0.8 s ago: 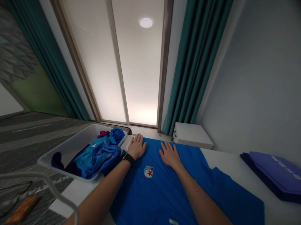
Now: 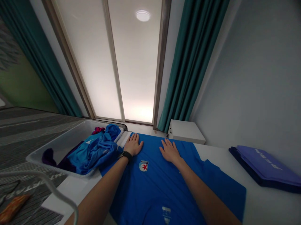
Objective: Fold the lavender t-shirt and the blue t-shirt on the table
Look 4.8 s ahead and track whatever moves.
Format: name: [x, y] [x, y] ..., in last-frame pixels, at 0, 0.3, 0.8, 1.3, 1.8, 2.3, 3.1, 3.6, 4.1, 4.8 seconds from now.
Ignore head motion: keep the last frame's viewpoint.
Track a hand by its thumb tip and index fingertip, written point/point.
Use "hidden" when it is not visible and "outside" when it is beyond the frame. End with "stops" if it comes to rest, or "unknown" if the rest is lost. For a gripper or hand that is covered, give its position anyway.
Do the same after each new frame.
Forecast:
left hand: [142, 142]/[138, 135] [143, 142]/[138, 135] [151, 143]/[148, 135] [175, 145]/[177, 142] [178, 147]/[177, 142] [178, 147]/[177, 142] [179, 145]/[178, 141] [191, 150]/[189, 143] stops
right hand: [160, 146]/[163, 140] [174, 150]/[175, 143] [176, 152]/[177, 145] [182, 147]/[179, 144] [193, 150]/[195, 144] [198, 150]/[197, 145] [198, 152]/[200, 146] [203, 148]/[199, 143] [197, 143]/[192, 141] [200, 143]/[195, 142]

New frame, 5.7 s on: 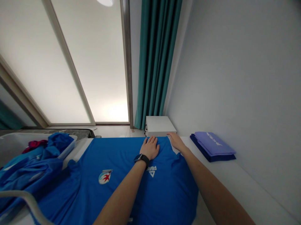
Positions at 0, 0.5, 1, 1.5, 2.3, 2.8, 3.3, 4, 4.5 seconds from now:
right hand: [171, 136]/[166, 134] [167, 138]/[166, 137] [169, 143]/[168, 138] [176, 146]/[171, 144] [187, 155]/[184, 153] [191, 164]/[185, 161] [183, 158]/[177, 154] [166, 171]/[166, 158] [166, 171]/[166, 158]

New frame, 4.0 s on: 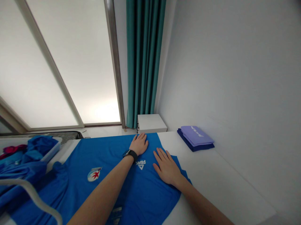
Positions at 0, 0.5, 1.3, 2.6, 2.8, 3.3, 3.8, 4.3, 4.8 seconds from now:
left hand: [147, 140]/[148, 135] [149, 160]/[150, 152] [169, 210]/[176, 188] [171, 217]/[180, 200] [171, 210]/[178, 194] [146, 162]/[148, 164] [149, 166]/[152, 167] [146, 172]/[149, 174] [144, 159]/[146, 157]
right hand: [153, 164]/[153, 152] [154, 164]/[153, 152] [168, 157]/[164, 149] [184, 161]/[184, 160] [178, 153]/[178, 148] [162, 150]/[156, 148] [168, 154]/[165, 152] [153, 150]/[150, 149] [165, 145]/[159, 143]

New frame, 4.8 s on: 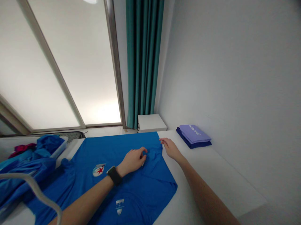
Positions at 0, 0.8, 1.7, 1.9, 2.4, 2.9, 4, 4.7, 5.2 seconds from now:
left hand: [145, 155]/[147, 154] [157, 145]/[156, 143] [148, 154]/[149, 147] [146, 153]/[146, 147] [144, 155]/[146, 150] stops
right hand: [164, 143]/[158, 141] [161, 148]/[160, 148] [159, 147]/[161, 149] [160, 146]/[161, 150] [160, 146]/[159, 147] [160, 148]/[154, 145] [158, 148]/[154, 146] [162, 187]/[157, 169] [168, 197]/[160, 178]

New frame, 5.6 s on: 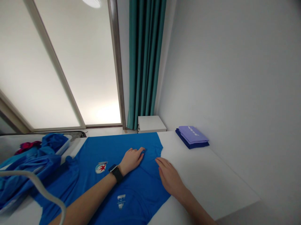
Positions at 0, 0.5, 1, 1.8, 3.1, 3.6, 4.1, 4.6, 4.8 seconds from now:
left hand: [143, 154]/[145, 151] [142, 154]/[144, 152] [160, 146]/[159, 146] [159, 144]/[159, 144] [141, 168]/[145, 156] [133, 167]/[140, 164] [133, 169]/[141, 164] [133, 168]/[140, 166] [131, 167]/[138, 165]
right hand: [160, 167]/[154, 159] [152, 173]/[154, 159] [152, 172]/[153, 158] [152, 175]/[154, 160] [151, 164]/[153, 152] [155, 147]/[150, 145] [152, 145]/[151, 147] [150, 144]/[150, 145] [155, 141]/[153, 141]

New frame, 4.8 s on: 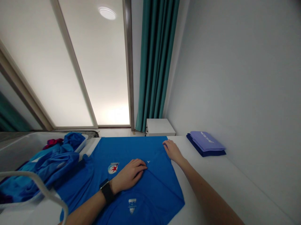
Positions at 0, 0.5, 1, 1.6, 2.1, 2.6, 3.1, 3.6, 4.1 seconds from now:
left hand: [142, 170]/[149, 169] [172, 176]/[174, 163] [172, 177]/[172, 162] [169, 172]/[170, 160] [166, 162]/[167, 152] [153, 163]/[159, 155] [145, 177]/[152, 168] [141, 176]/[149, 169] [141, 176]/[148, 169]
right hand: [165, 145]/[163, 145] [169, 150]/[169, 151] [170, 150]/[170, 152] [171, 149]/[169, 148] [167, 158]/[164, 150] [169, 156]/[168, 149] [158, 164]/[161, 153] [182, 146]/[178, 142] [154, 162]/[158, 151]

